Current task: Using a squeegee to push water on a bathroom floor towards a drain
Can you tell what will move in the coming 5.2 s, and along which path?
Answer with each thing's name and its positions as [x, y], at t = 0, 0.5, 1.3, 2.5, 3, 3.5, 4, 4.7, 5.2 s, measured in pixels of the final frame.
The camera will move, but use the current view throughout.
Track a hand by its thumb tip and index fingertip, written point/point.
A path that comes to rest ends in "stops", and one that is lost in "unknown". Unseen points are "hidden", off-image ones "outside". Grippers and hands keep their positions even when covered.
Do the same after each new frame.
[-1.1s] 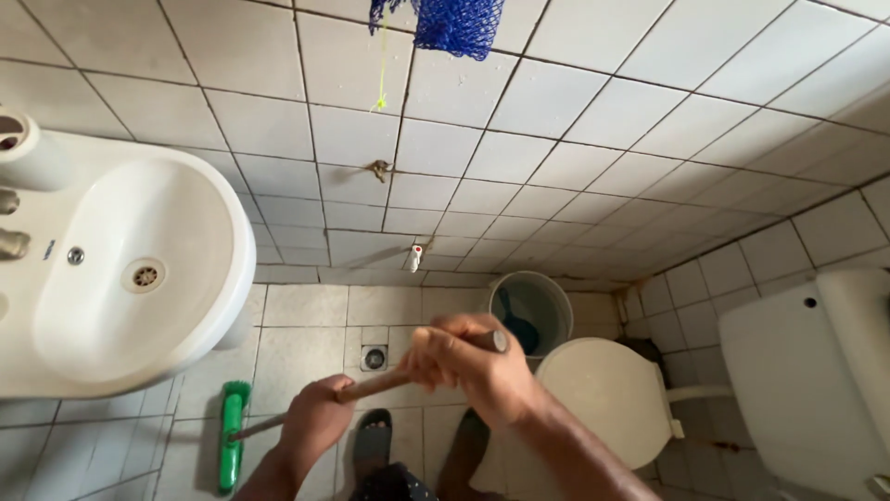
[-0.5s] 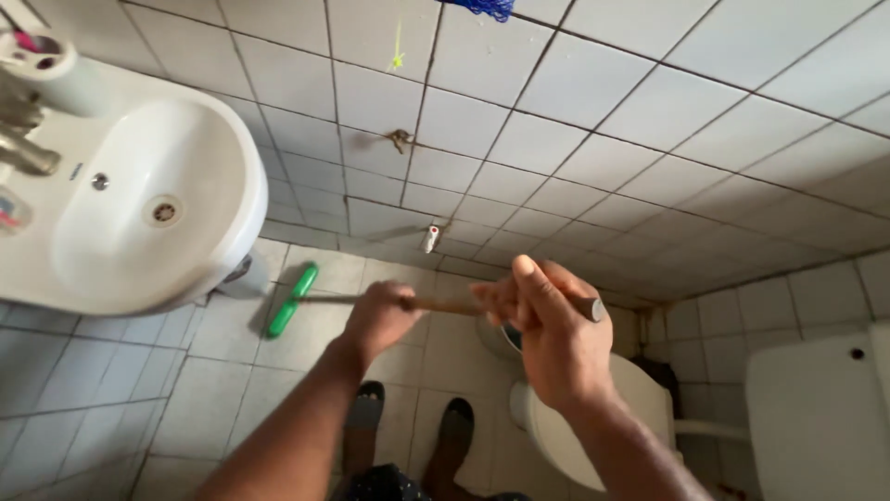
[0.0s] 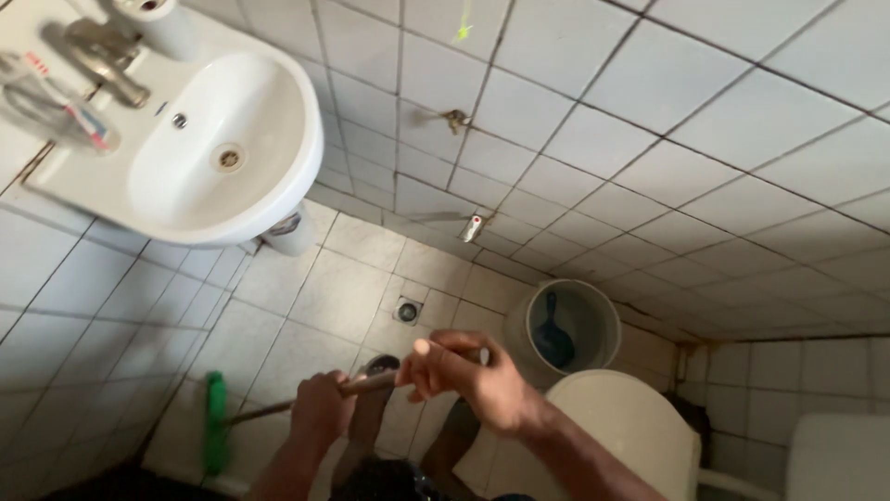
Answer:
green squeegee with wooden handle: [282, 408] [323, 280] [351, 224] [350, 263] [283, 357] [333, 273] [221, 395] [239, 414] [367, 261]
left hand: [360, 380]/[348, 394] [383, 302]/[396, 306] [427, 268]/[416, 278] [427, 274]/[437, 277] [361, 358]/[366, 359] [412, 282]/[417, 283] [330, 362]/[324, 369] [324, 359]/[339, 354] [424, 288]/[438, 291]
right hand: [416, 344]/[428, 393] [457, 274]/[448, 319] [471, 249]/[466, 301] [509, 203]/[506, 266] [420, 300]/[443, 358] [476, 243]/[488, 308] [316, 337]/[350, 386] [301, 315]/[355, 374] [515, 237]/[521, 312]

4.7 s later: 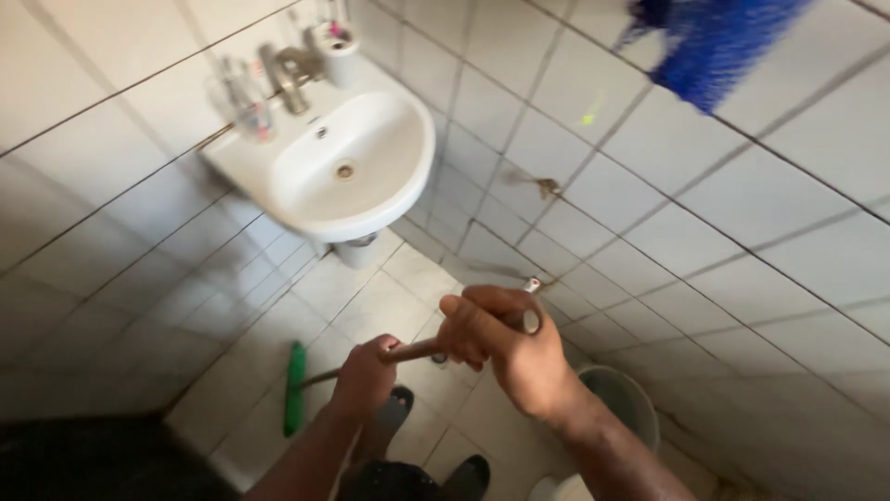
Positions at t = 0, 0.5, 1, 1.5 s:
green squeegee with wooden handle: [330, 376] [466, 280] [568, 340] outside
left hand: [387, 360]/[399, 360] [491, 323]/[503, 330] [553, 396]/[560, 410] outside
right hand: [446, 297]/[474, 356] [628, 286]/[619, 350] [765, 463]/outside outside

